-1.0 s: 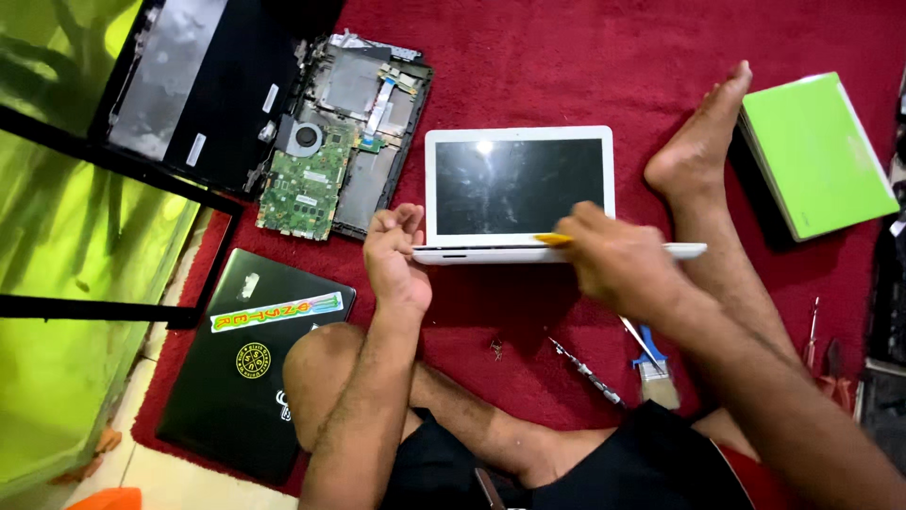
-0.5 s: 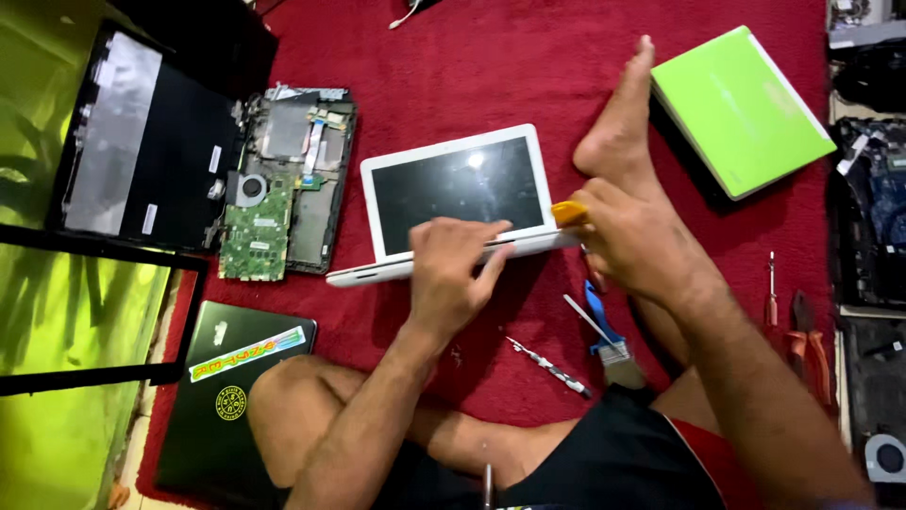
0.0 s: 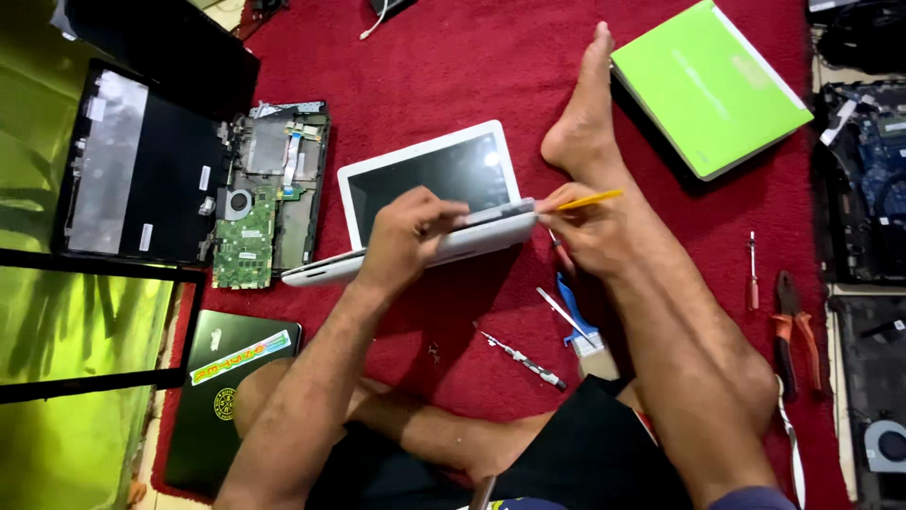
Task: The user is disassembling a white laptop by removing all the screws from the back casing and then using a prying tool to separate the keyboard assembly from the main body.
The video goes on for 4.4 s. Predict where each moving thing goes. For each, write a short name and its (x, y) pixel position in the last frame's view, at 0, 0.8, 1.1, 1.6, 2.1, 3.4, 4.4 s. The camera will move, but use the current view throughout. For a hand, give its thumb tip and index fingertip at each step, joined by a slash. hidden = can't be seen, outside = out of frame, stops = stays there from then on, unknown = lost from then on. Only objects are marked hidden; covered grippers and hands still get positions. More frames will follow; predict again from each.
white laptop: (429, 210) (344, 228) (243, 260) (189, 268) (238, 267) (227, 292) (160, 320)
white laptop keyboard assembly: (460, 224) (402, 268) (387, 269) (367, 249) (349, 246) (364, 224) (403, 229)
yellow plastic prying tool: (587, 201) (573, 159) (393, 228) (157, 273) (241, 270) (320, 269) (443, 382)
left hand: (461, 219)/(467, 212) (458, 266)/(476, 256) (409, 242)/(388, 204) (177, 268)/(183, 250) (267, 267)/(263, 259) (336, 284)/(338, 283) (371, 333)/(375, 342)
right hand: (537, 219)/(543, 214) (549, 178)/(555, 159) (417, 246)/(413, 235) (343, 260)/(336, 256) (350, 245)/(327, 260) (357, 240)/(334, 223) (365, 256)/(343, 234)

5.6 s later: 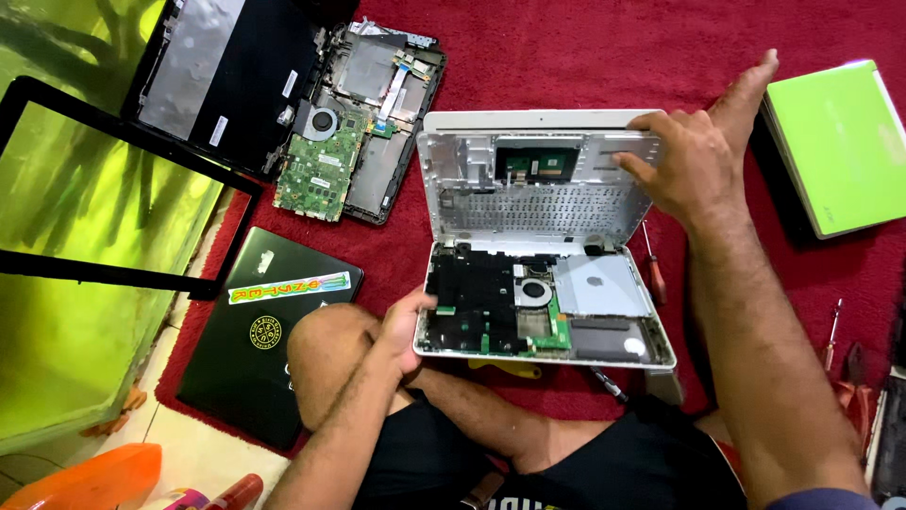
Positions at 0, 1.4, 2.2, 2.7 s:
white laptop: (541, 290) (555, 229) (502, 215) (502, 215)
white laptop keyboard assembly: (538, 187) (581, 140) (585, 145) (374, 163)
left hand: (436, 301)/(440, 297) (437, 174)/(442, 195) (425, 167)/(427, 158) (294, 181)/(301, 166)
right hand: (607, 162)/(628, 125) (719, 134)/(720, 140) (699, 210)/(704, 205) (447, 255)/(467, 236)

